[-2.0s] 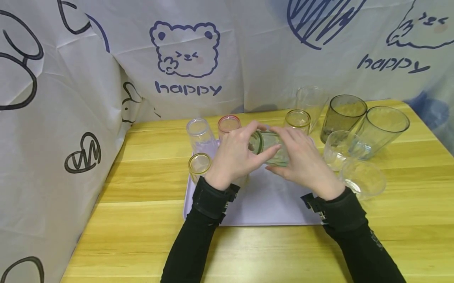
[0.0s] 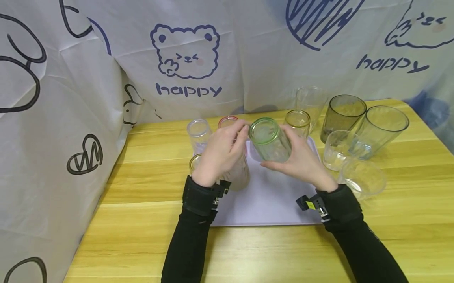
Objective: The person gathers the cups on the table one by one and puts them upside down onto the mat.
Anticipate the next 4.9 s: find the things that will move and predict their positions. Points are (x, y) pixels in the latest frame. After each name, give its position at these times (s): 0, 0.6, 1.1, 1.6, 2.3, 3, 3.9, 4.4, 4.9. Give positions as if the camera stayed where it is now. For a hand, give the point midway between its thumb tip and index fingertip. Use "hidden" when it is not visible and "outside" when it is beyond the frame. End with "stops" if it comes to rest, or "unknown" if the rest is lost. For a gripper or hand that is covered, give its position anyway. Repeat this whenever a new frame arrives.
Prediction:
green glass tumbler: (270, 141) (271, 142) (268, 151) (264, 157) (265, 163) stops
left hand: (248, 129) (245, 134) (246, 135) (247, 137) (247, 139) (247, 147) (247, 146) (250, 146) (251, 147)
right hand: (263, 145) (262, 142) (259, 148) (258, 153) (260, 153) (266, 156) stops

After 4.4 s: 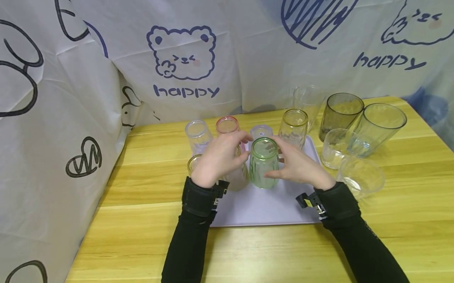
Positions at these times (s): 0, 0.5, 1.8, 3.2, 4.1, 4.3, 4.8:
green glass tumbler: (264, 163) (264, 163) (272, 184) stops
left hand: (248, 146) (249, 147) (267, 141) (269, 142) (274, 143) (280, 144) (298, 145)
right hand: (261, 156) (261, 156) (305, 129) (374, 112) (394, 116) (393, 119) (384, 126)

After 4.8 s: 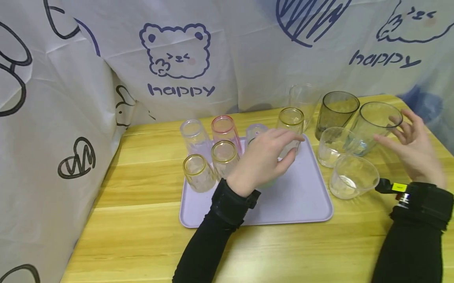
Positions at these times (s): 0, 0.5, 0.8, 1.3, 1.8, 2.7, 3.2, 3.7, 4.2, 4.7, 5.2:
blue glass tumbler: (372, 127) (370, 130) (370, 131) (375, 136) (379, 135) (395, 119) (376, 116) (350, 118) (348, 118) (346, 117) (338, 116)
left hand: (294, 144) (293, 145) (293, 145) (293, 146) (292, 146) (291, 146) (291, 147) (292, 148) (296, 155) (298, 150) (298, 135)
right hand: (379, 124) (370, 126) (367, 127) (364, 128) (365, 129) (376, 116) (358, 117) (335, 120) (330, 122) (327, 120) (333, 108)

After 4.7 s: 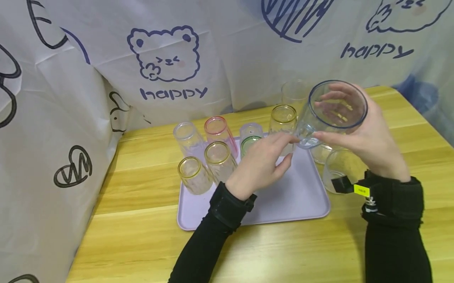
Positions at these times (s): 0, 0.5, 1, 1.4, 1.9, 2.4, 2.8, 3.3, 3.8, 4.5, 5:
blue glass tumbler: (331, 114) (323, 113) (315, 111) (310, 113) (304, 116) (298, 126) (296, 128) (287, 132) (290, 132) (327, 118) (343, 112)
left hand: (290, 147) (288, 133) (286, 130) (284, 133) (280, 131) (275, 131) (274, 130) (272, 129) (274, 130) (275, 122) (275, 131)
right hand: (316, 116) (320, 104) (321, 95) (314, 95) (335, 90) (328, 106) (298, 127) (281, 134) (286, 134) (312, 127) (319, 123)

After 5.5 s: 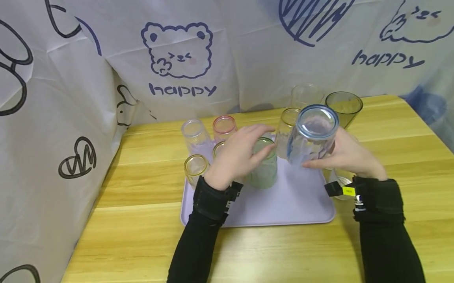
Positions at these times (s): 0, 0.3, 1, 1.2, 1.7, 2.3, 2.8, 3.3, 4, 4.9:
blue glass tumbler: (312, 136) (300, 147) (296, 157) (295, 158) (295, 161) (296, 162) (297, 162) stops
left hand: (271, 137) (267, 142) (267, 147) (268, 148) (267, 148) (262, 147) (263, 147) (265, 148) (267, 149) (274, 145)
right hand: (297, 143) (287, 153) (287, 161) (286, 161) (290, 156) (291, 146) (289, 145) (290, 145) (299, 140) (327, 127)

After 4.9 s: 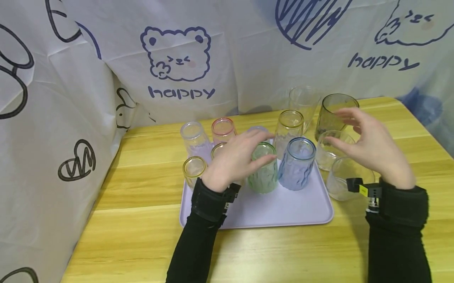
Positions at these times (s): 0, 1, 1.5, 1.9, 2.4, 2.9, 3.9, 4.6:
right hand: (324, 129) (328, 142) (329, 143) (333, 146) (348, 145) (355, 146) (350, 157) (334, 170)

